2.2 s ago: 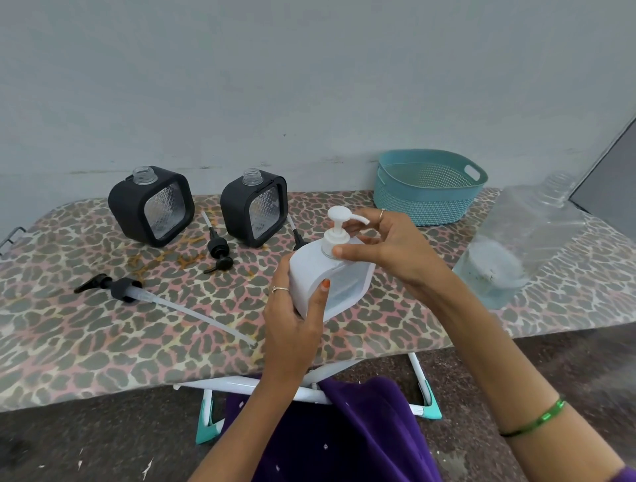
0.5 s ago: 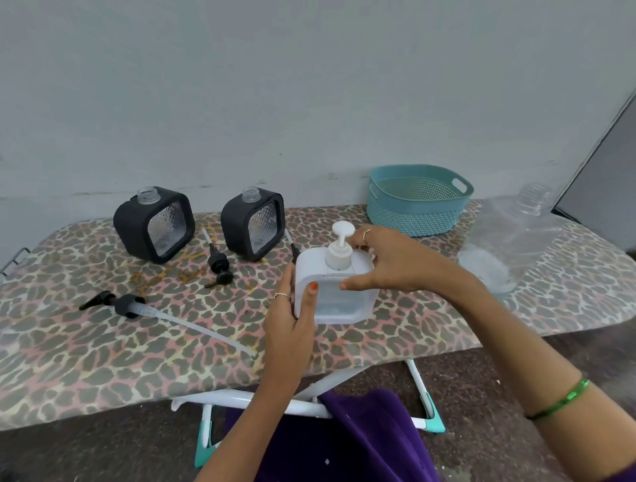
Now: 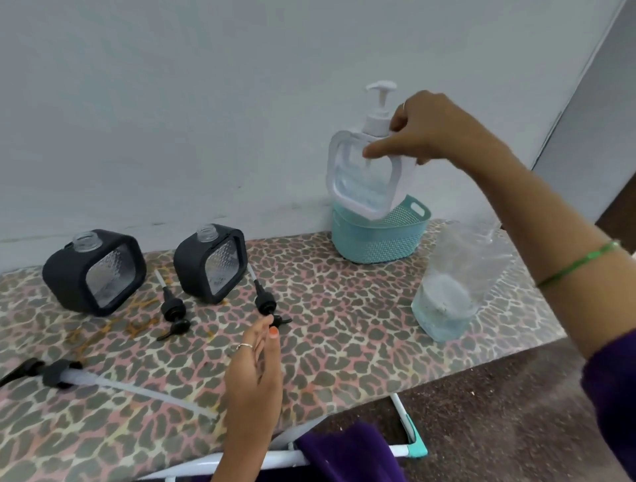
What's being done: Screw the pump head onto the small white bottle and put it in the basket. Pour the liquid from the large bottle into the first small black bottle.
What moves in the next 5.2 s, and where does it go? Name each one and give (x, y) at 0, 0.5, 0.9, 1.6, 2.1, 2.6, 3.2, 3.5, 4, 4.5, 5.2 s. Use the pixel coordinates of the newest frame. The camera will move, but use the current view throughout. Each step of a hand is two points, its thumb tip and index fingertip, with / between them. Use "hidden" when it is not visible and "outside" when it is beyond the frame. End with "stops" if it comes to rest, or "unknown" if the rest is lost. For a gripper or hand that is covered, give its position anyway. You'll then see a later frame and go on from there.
small white pump bottle: (371, 172) (382, 195) (390, 206) (394, 211) stops
large clear bottle: (462, 278) (462, 278) (462, 278) (462, 278) (462, 278) (453, 269) (356, 271) (358, 269) (359, 265) (361, 275) (323, 300)
small black square bottle: (211, 263) (211, 263) (211, 263) (211, 263) (211, 263) (211, 263) (211, 263) (218, 260) (206, 247) (261, 315) (275, 330)
left hand: (281, 334)/(280, 313) (282, 333)/(292, 321) (285, 325)/(295, 323) (274, 326)/(293, 324) (267, 330)/(282, 326) (280, 332)/(294, 332) (243, 291)/(209, 269) (227, 248)/(168, 227) (220, 235)/(172, 223) (270, 311)/(239, 284) (275, 332)/(238, 304)
right hand: (363, 155)/(390, 148) (380, 176)/(400, 170) (399, 191)/(411, 189) (385, 190)/(406, 185) (415, 221)/(495, 201) (424, 269)/(471, 253) (323, 281)/(356, 247) (322, 287)/(357, 249) (327, 289)/(358, 248) (333, 287)/(366, 243) (348, 316)/(346, 254)

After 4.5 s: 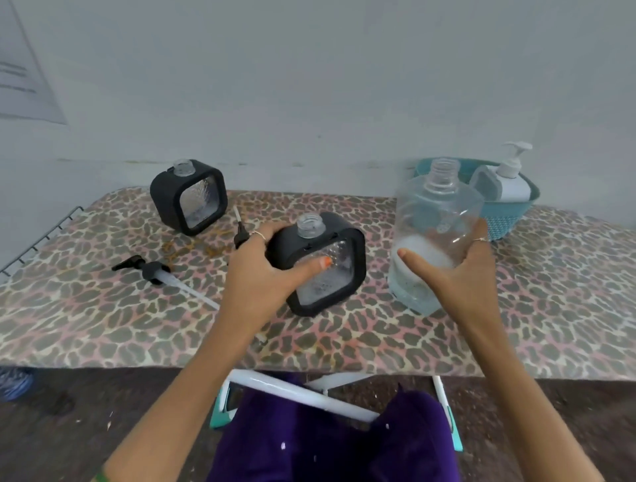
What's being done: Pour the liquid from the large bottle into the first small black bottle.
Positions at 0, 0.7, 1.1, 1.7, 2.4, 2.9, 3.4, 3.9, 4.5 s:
large clear bottle: (434, 238) (389, 252) (380, 252) (380, 257) (378, 254) (380, 251) stops
small black square bottle: (318, 263) (328, 283) stops
left hand: (327, 259)/(303, 227) (329, 282)/(299, 247) stops
right hand: (398, 251)/(446, 211) (407, 285)/(420, 216) (412, 279)/(413, 211) (410, 268)/(416, 204) (410, 255)/(411, 200) (410, 251)/(408, 197) (407, 247)/(406, 195) stops

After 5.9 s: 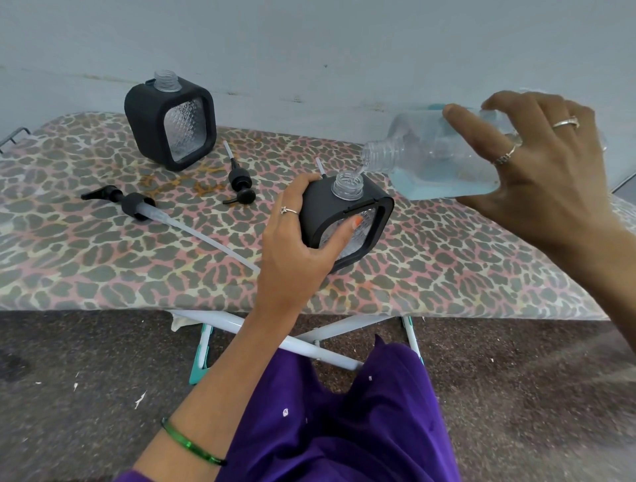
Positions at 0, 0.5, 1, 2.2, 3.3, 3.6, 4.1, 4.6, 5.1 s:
large clear bottle: (447, 155) (449, 155) (453, 152) (455, 150) stops
left hand: (351, 216)/(315, 177) (351, 216)/(316, 177) (351, 217)/(314, 177) (350, 218)/(314, 178) (351, 218)/(314, 178) (351, 217)/(313, 177) (350, 218)/(314, 178) (342, 208)/(314, 171) (318, 200)/(314, 171)
right hand: (447, 168)/(458, 105) (449, 166)/(462, 103) (452, 164)/(466, 102) (459, 166)/(469, 97) (448, 158)/(466, 94) (448, 156)/(465, 94) (451, 157)/(470, 92) stops

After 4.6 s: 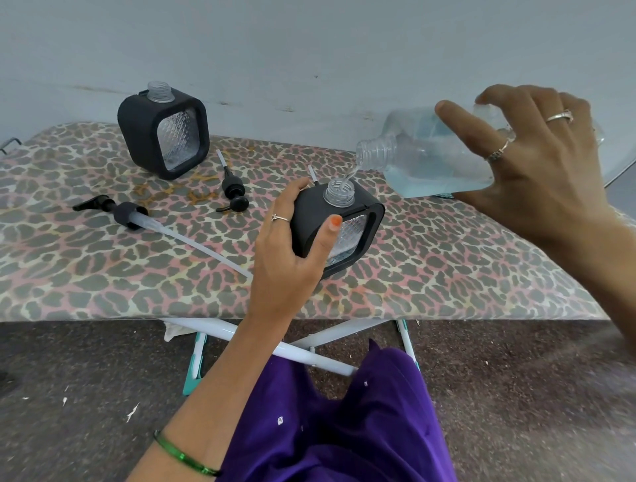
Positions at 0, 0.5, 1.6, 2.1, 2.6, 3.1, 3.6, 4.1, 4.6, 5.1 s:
large clear bottle: (441, 152) (442, 152) (443, 149) (443, 150) (441, 152) (439, 153) (437, 157) (431, 160) (410, 167) (470, 191)
left hand: (333, 214)/(305, 179) (309, 206)/(306, 179) (309, 206)/(304, 179) (308, 206)/(305, 178) (309, 205)/(306, 179) (308, 206)/(305, 179) (308, 206)/(305, 179) (309, 206)/(304, 179) (309, 206)/(308, 181) (317, 205)/(312, 180)
right hand: (438, 163)/(451, 101) (438, 165)/(454, 100) (442, 160)/(455, 95) (441, 159)/(455, 95) (441, 161)/(451, 100) (439, 162)/(447, 103) (436, 164)/(445, 106) (432, 174)/(442, 110) (404, 211)/(427, 133) (430, 206)/(493, 162)

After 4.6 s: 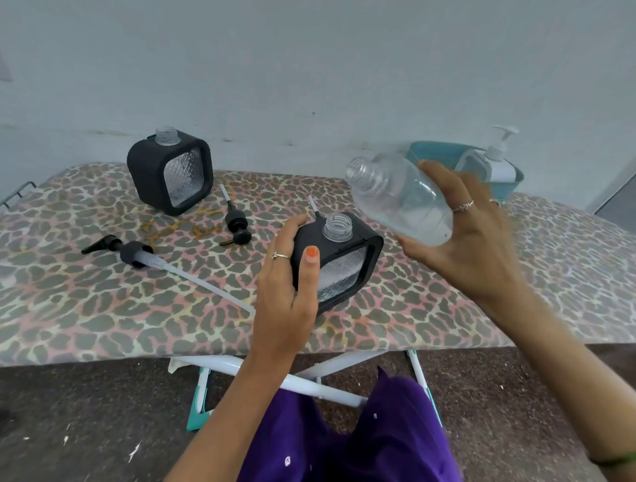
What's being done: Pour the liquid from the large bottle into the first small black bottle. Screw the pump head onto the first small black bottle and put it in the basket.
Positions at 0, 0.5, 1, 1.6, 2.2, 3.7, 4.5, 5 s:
large clear bottle: (405, 199) (466, 218) (492, 229) (502, 219) stops
black pump head with short tube: (317, 213) (317, 213) (317, 213) (317, 213) (361, 200) (338, 204) (341, 208) (342, 210)
left hand: (309, 241)/(307, 215) (317, 241)/(312, 214) (331, 248)/(304, 220) stops
right hand: (403, 241)/(420, 167) (429, 234)/(487, 190) (452, 230)/(516, 215) (350, 228)/(337, 210) (355, 198)/(355, 189) (318, 190)/(324, 174) (312, 230)/(348, 210) (324, 230)/(339, 209)

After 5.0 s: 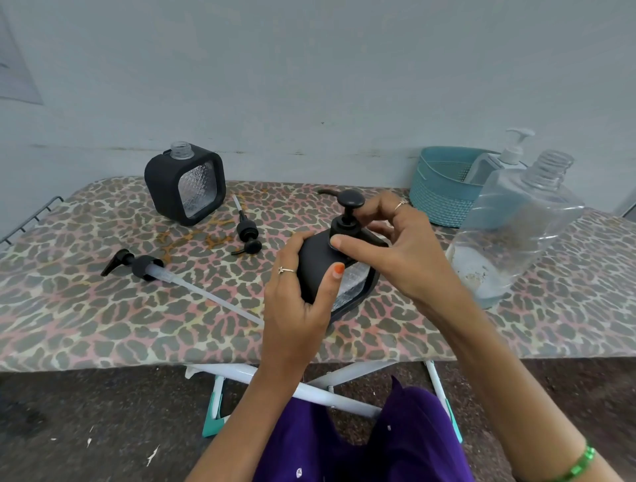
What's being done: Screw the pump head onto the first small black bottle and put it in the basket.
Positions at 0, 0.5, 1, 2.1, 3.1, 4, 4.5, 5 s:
small black square bottle: (339, 272) (337, 273) (338, 273) (339, 273) (339, 276) (338, 273) (355, 256) (503, 38)
black pump head with short tube: (346, 223) (343, 223) (345, 224) (347, 221) (346, 237) (350, 225) (369, 203) outside
left hand: (336, 260)/(310, 234) (335, 256)/(306, 232) (333, 257)/(301, 231) (334, 258)/(302, 230) (337, 260)/(296, 230) (346, 264)/(316, 231) (351, 254)/(310, 212) (361, 311)/(333, 281)
right hand: (330, 241)/(345, 221) (341, 238)/(335, 213) (344, 241)/(337, 215) (338, 244)/(326, 207) (336, 245)/(322, 217) (352, 263)/(342, 208) (370, 254)/(387, 228) (526, 28)/(550, 19)

